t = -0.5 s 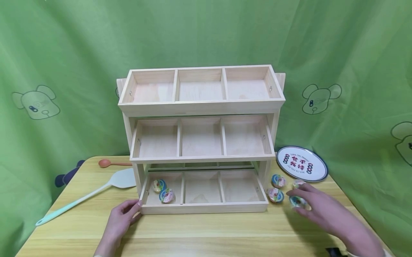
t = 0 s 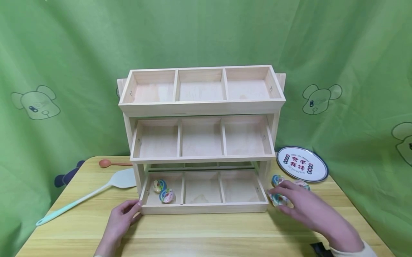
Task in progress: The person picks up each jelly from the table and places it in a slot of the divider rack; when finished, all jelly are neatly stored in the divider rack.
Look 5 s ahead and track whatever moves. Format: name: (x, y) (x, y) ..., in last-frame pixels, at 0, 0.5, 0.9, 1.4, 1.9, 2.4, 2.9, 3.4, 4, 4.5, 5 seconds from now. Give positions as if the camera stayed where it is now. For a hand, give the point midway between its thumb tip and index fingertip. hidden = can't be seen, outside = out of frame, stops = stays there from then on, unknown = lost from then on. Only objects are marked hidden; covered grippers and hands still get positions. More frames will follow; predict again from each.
small jelly cup with colorful lid: (279, 200) (260, 194) (244, 190) (224, 186) (207, 185) (198, 184) (193, 184) stops
right hand: (281, 200) (262, 194) (247, 190) (228, 186) (212, 186) (203, 182) (199, 184) (198, 184) (200, 185) (212, 183) (225, 184)

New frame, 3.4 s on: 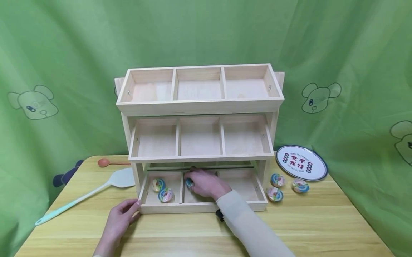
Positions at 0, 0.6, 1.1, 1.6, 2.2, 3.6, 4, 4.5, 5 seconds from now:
right hand: (197, 183) (199, 184) (211, 182) (224, 183) (241, 182) (292, 184) (300, 182) stops

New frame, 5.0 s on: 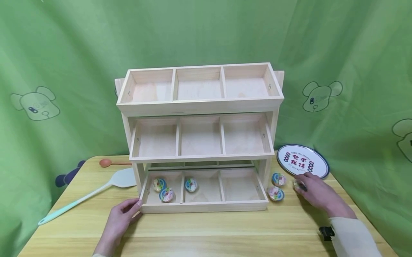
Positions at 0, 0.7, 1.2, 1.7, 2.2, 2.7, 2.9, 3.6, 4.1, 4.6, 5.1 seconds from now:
small jelly cup with colorful lid: (300, 186) (309, 193) (307, 201) (300, 205) (290, 207) (285, 211) (281, 212) (264, 211) (252, 208) (242, 205) (230, 200)
right hand: (303, 183) (312, 191) (307, 198) (301, 204) (290, 208) (285, 211) (283, 212) (265, 211) (254, 208) (244, 204) (233, 200)

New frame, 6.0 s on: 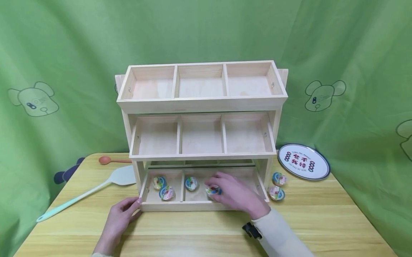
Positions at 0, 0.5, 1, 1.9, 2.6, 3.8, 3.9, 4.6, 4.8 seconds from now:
right hand: (218, 190) (214, 190) (212, 191) (213, 190) (224, 190) (265, 187) (270, 186) (281, 191) (281, 193)

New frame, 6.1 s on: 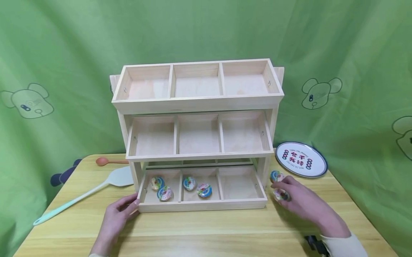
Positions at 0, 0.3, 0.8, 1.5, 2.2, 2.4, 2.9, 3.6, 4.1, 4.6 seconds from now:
small jelly cup with colorful lid: (281, 194) (280, 196) (277, 196) (259, 190) (243, 186) (239, 184) (232, 182) (227, 180) stops
right hand: (283, 193) (282, 196) (278, 194) (262, 189) (247, 186) (244, 184) (235, 179) stops

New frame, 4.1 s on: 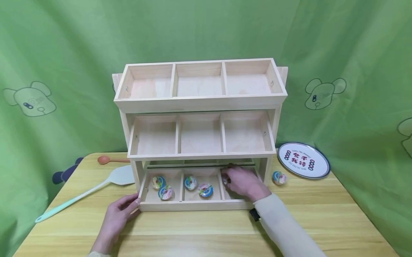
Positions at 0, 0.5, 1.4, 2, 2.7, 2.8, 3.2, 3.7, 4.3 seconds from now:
right hand: (234, 180) (236, 178) (254, 180) (268, 183) (285, 182) (285, 181) (282, 178) (282, 177) (284, 181)

